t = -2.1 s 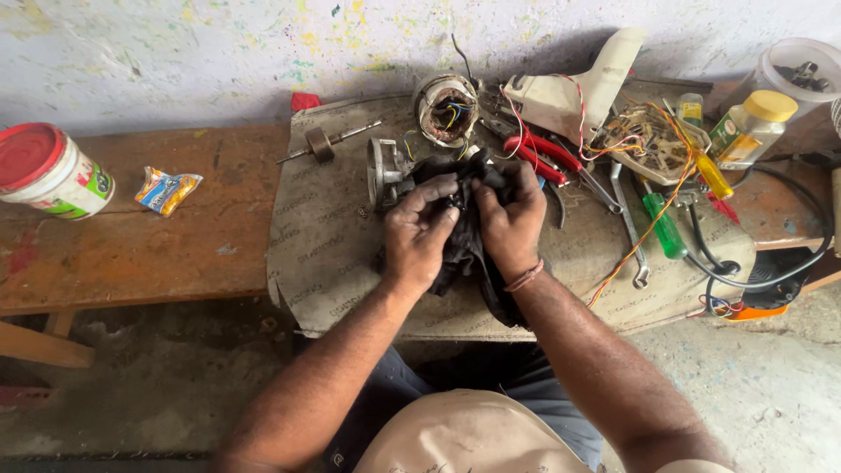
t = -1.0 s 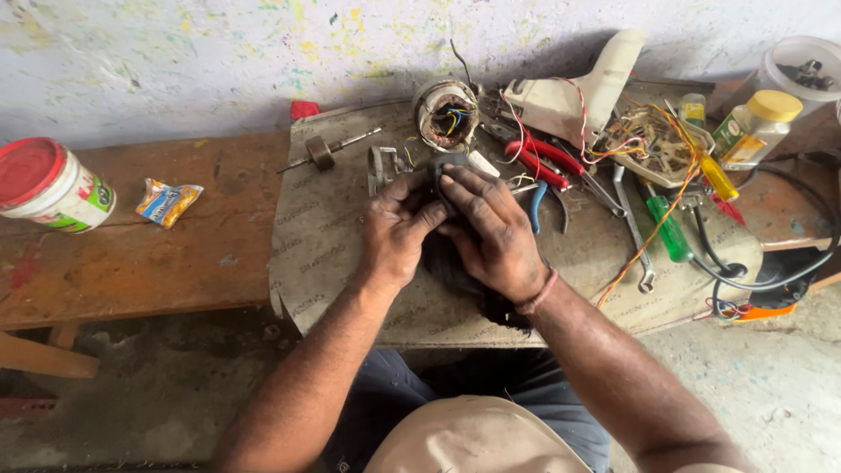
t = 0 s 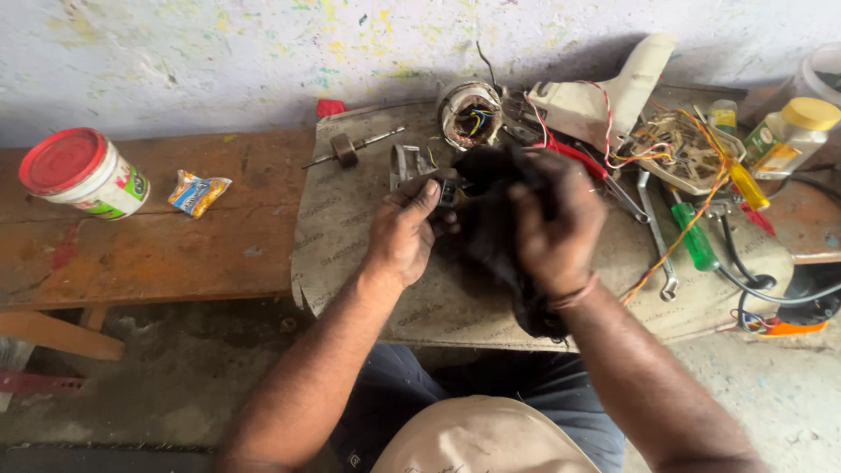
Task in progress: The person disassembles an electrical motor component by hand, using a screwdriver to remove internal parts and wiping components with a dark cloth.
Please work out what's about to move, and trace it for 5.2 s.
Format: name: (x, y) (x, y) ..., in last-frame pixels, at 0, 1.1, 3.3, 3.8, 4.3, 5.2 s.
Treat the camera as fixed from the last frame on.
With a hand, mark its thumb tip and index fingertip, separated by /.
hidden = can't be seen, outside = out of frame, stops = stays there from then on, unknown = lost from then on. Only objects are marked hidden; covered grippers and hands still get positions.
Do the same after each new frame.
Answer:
dark cloth: (497, 230) (472, 248) hidden (696, 84) (696, 129) (696, 129)
small black switch component: (447, 192) hidden (395, 187) (390, 194) (405, 203) (412, 206)
left hand: (434, 187)/(445, 176) (439, 164)/(449, 153) (397, 205)/(390, 172) (398, 209)/(391, 178) (411, 219)/(403, 190) (413, 223)/(411, 189)
right hand: (524, 186)/(530, 159) (456, 181)/(456, 159) unknown

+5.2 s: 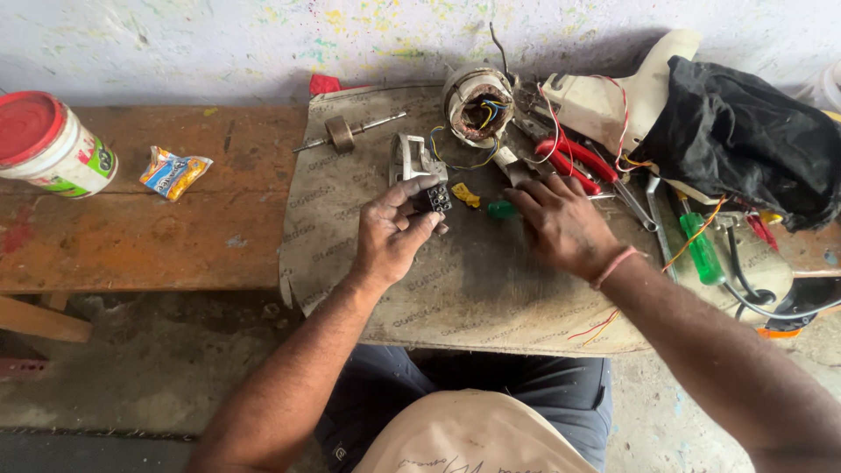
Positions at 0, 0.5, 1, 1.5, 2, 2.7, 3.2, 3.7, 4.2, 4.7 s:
small black switch component: (435, 198) (443, 203) (471, 191) (474, 188) (457, 192) (452, 189) (448, 189) (440, 187) hidden hidden
silver metal motor end housing: (417, 160) (417, 160) (417, 160) (436, 175) (430, 181) (426, 180) (428, 176) (427, 175) stops
small dark green screwdriver: (513, 208) (566, 200) stops
left hand: (435, 217)/(436, 180) (440, 223)/(437, 189) (418, 198)/(402, 152) (430, 206)/(419, 125) (425, 209)/(424, 138) (432, 210)/(420, 135) (445, 211)/(442, 168) (444, 203)/(442, 171) stops
right hand: (529, 226)/(510, 189) (441, 232)/(452, 197) (473, 203)/(476, 167) (470, 207)/(477, 173) (459, 210)/(469, 170) (451, 209)/(461, 178) (449, 208)/(460, 177) (457, 201)/(466, 169) (450, 192)/(454, 173) (448, 181)/(456, 167)

